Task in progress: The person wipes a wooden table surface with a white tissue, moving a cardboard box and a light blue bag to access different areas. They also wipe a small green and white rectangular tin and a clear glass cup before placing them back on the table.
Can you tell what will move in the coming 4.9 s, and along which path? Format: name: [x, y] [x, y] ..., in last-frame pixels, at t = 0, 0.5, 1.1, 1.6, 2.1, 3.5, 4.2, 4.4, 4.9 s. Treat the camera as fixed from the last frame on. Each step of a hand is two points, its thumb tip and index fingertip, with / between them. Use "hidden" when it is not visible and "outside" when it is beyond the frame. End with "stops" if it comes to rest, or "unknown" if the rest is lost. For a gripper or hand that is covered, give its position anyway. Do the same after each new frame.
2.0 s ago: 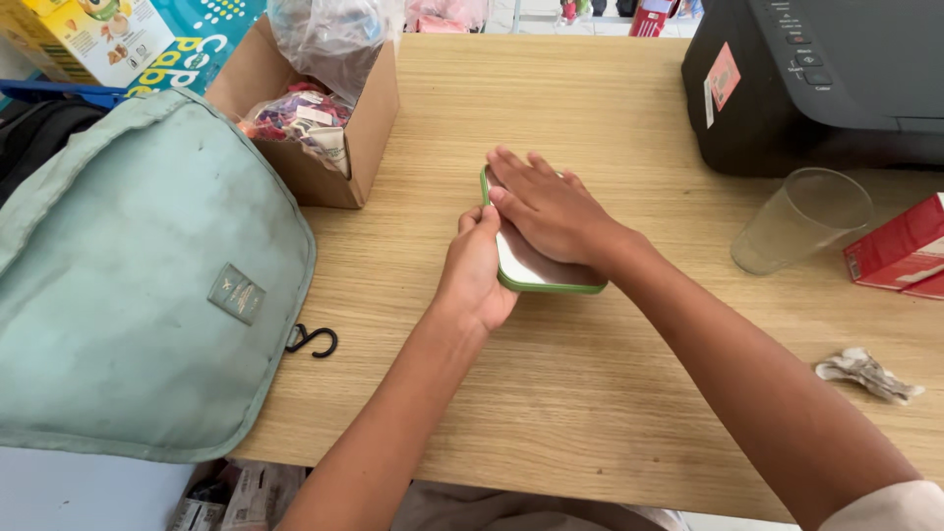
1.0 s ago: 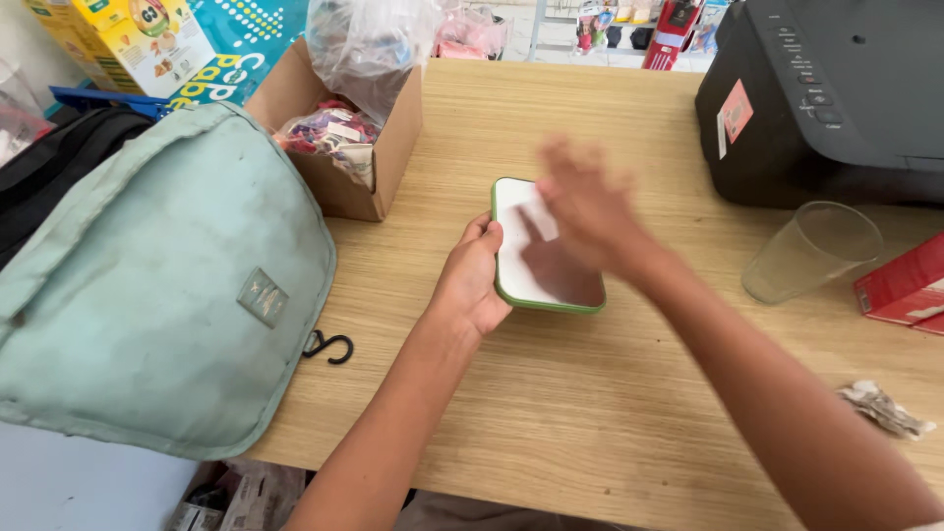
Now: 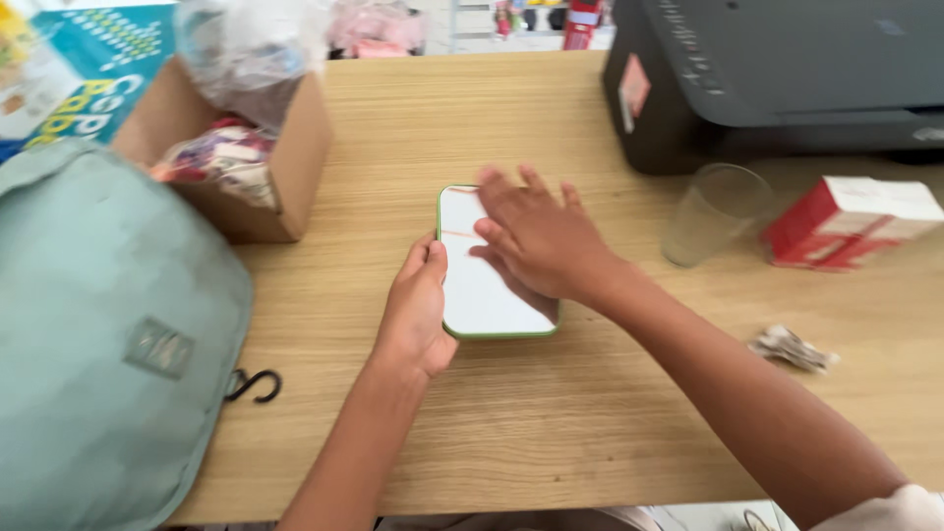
green-rimmed rectangular mirror tin: [497, 263] [556, 278] [472, 250] [466, 247] [481, 247] [427, 247] [426, 244] [448, 249] [454, 253]
crumpled white tissue: [792, 348] [745, 321] [462, 228] [426, 255] [433, 227] [449, 232] [451, 269] [463, 200] [461, 184]
left hand: [434, 242]/[460, 230] [502, 253]/[526, 245] [420, 234]/[471, 226] [404, 236]/[461, 234] [425, 233]/[475, 234] [355, 225]/[437, 193] [360, 228]/[441, 198] [376, 230]/[453, 209] [388, 227]/[463, 207]
right hand: [478, 231]/[481, 173] [752, 332]/[747, 309] [484, 299]/[469, 249] [452, 350]/[440, 269] [446, 300]/[434, 231] [485, 264]/[463, 261] [490, 284]/[470, 276] [494, 239]/[477, 228] [481, 232]/[469, 212]

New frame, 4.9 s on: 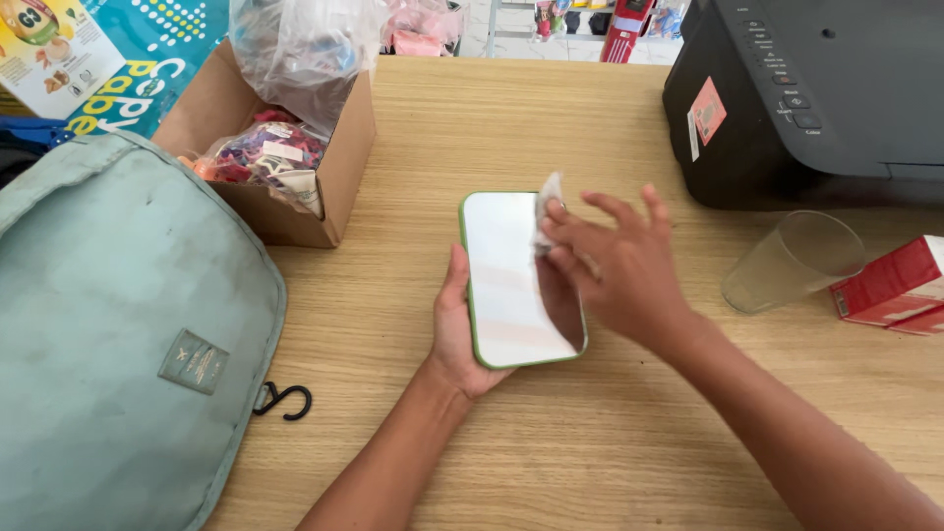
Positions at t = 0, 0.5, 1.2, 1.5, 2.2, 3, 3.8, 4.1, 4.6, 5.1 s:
green-rimmed rectangular mirror tin: [522, 279] [533, 279] [518, 271] [493, 258] [519, 266] [533, 280] [504, 265] [516, 273] [421, 245] [484, 258]
crumpled white tissue: [549, 209] [568, 228] [486, 294] [534, 295] [561, 227] [567, 210] [550, 263] [534, 253] [512, 240] [485, 176]
left hand: [455, 243]/[537, 230] [461, 241]/[548, 235] [447, 235]/[528, 225] [418, 230]/[523, 212] [440, 236]/[535, 224] [458, 244]/[552, 242] [422, 237]/[532, 223] [427, 240]/[531, 225] [340, 229]/[416, 192] [405, 225]/[476, 197]
right hand: [555, 259]/[543, 236] [563, 279]/[563, 243] [496, 348]/[485, 305] [540, 372]/[536, 319] [550, 309]/[558, 250] [548, 281]/[563, 224] [540, 382]/[549, 278] [577, 238]/[552, 227] [536, 242]/[514, 208] [497, 195]/[495, 152]

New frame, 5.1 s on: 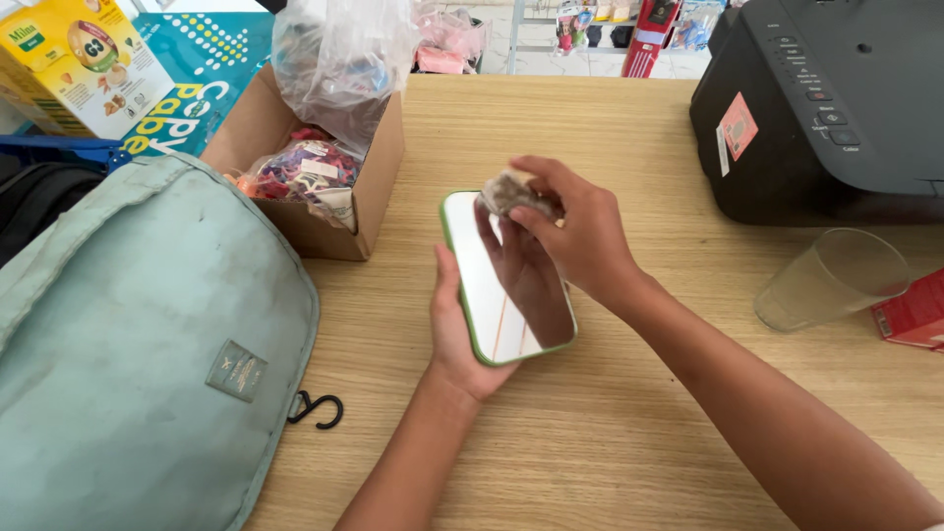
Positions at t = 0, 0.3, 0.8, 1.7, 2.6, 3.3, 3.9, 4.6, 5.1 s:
green-rimmed rectangular mirror tin: [509, 276] [515, 276] [511, 274] [528, 284] [528, 285] [485, 269] [516, 263] [332, 109] [297, 126]
crumpled white tissue: [509, 195] [498, 193] [510, 233] [503, 247] [495, 270] [554, 316] hidden hidden hidden
left hand: [432, 244]/[500, 215] [442, 238]/[511, 208] [439, 242]/[524, 232] [460, 251]/[531, 237] [466, 251]/[541, 240] [413, 244]/[497, 214] [434, 233]/[505, 221] [306, 194]/[342, 195] [335, 187]/[362, 184]
right hand: [521, 213]/[518, 171] [513, 209]/[502, 188] [518, 265]/[507, 257] [521, 275]/[503, 249] [513, 301]/[497, 276] [593, 346]/[559, 311] [590, 269]/[550, 280] [382, 113]/[375, 117] [352, 133]/[364, 116]

